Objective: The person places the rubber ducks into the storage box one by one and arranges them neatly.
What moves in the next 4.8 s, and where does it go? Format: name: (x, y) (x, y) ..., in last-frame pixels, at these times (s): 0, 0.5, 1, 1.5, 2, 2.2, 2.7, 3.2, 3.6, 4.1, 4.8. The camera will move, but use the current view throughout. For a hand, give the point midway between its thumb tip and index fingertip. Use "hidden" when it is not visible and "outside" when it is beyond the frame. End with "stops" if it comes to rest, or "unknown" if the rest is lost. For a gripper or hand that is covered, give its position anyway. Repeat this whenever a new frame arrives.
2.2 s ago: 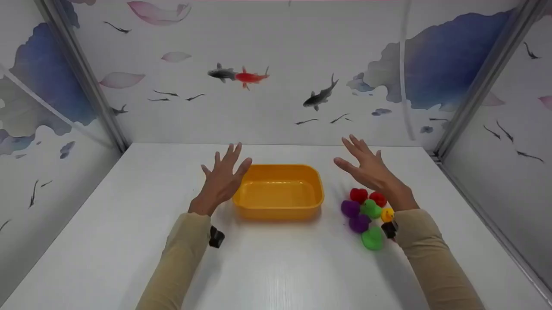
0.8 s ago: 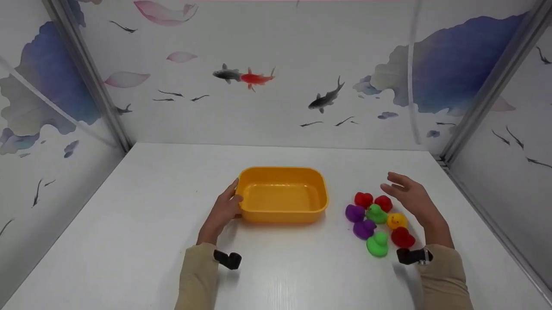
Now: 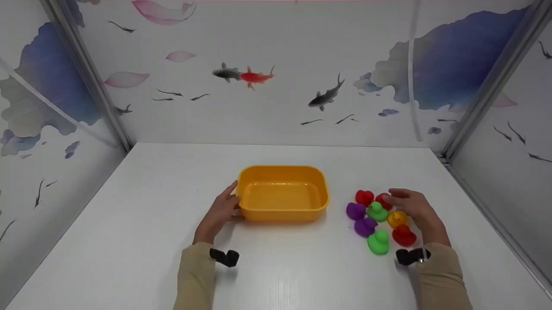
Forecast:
red rubber duck: (384, 201) (383, 200) (384, 199) (383, 190) (378, 179) (368, 178) (341, 169) (316, 166) (299, 167) (279, 174) (259, 182)
right hand: (389, 194) (389, 199) (388, 199) (387, 187) (382, 174) (372, 173) (344, 166) (320, 164) (302, 164) (282, 172) (262, 180)

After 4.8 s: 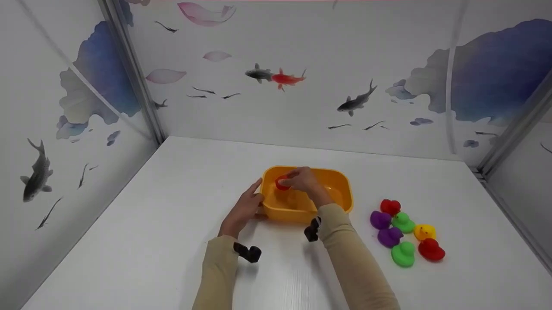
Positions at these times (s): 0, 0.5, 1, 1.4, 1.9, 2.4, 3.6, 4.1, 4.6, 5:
right hand: (287, 181) (281, 185) (279, 186) (288, 177) (310, 175) (346, 172) (405, 185) (399, 194) (397, 200) (395, 204)

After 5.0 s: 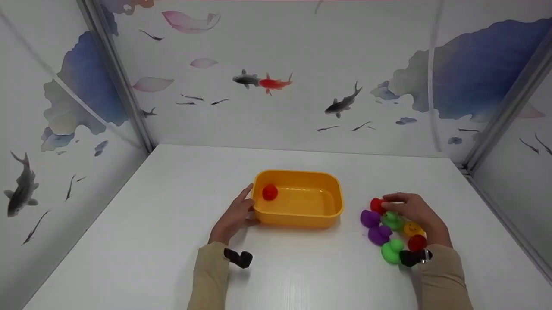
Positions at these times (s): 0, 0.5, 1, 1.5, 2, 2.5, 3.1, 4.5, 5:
red rubber duck: (379, 206) (379, 206) (383, 202) (379, 189) (366, 187) (347, 182) (320, 178) (287, 192) (285, 194)
right hand: (384, 202) (386, 204) (389, 199) (385, 185) (370, 181) (350, 177) (323, 174) (291, 186) (289, 189)

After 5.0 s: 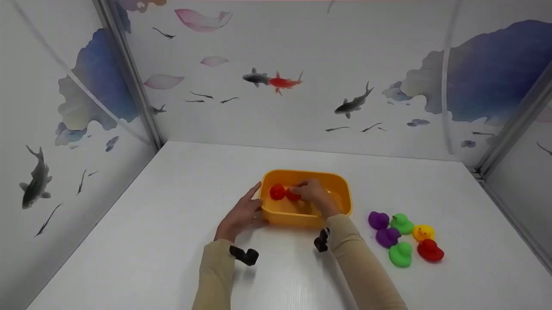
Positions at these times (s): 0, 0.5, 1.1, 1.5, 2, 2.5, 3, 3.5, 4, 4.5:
purple rubber duck: (379, 220) (379, 220) (379, 220) (379, 220) (379, 220) (379, 220) (379, 220) (379, 220) (379, 214) (376, 204)
right hand: (297, 189) (306, 185) (341, 186) (361, 186) (382, 193) (389, 202) (385, 210) (382, 217) (382, 211) (377, 202)

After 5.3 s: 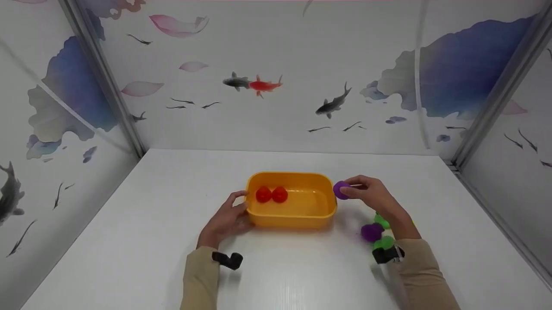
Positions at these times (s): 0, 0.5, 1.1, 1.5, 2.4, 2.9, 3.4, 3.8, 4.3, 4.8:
purple rubber duck: (342, 189) (327, 187) (306, 183) (300, 188) (295, 195) stops
right hand: (345, 188) (329, 184) (308, 180) (303, 183) (297, 192) (298, 190) (308, 190) (326, 189) (356, 185) (383, 186)

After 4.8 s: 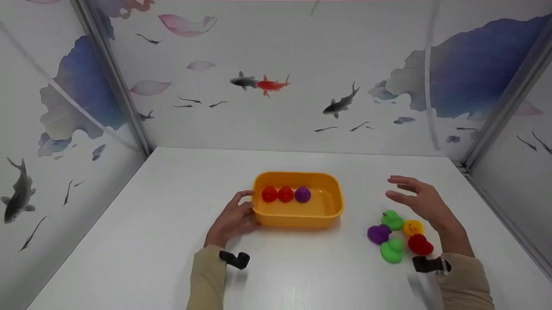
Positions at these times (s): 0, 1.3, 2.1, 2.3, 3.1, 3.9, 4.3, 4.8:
green rubber duck: (392, 220) (392, 220) (392, 220) (391, 220) (380, 204) (368, 204) (360, 203) (355, 202)
right hand: (391, 187) (389, 214) (390, 217) (388, 216) (379, 200) (368, 200) (361, 200) (356, 198)

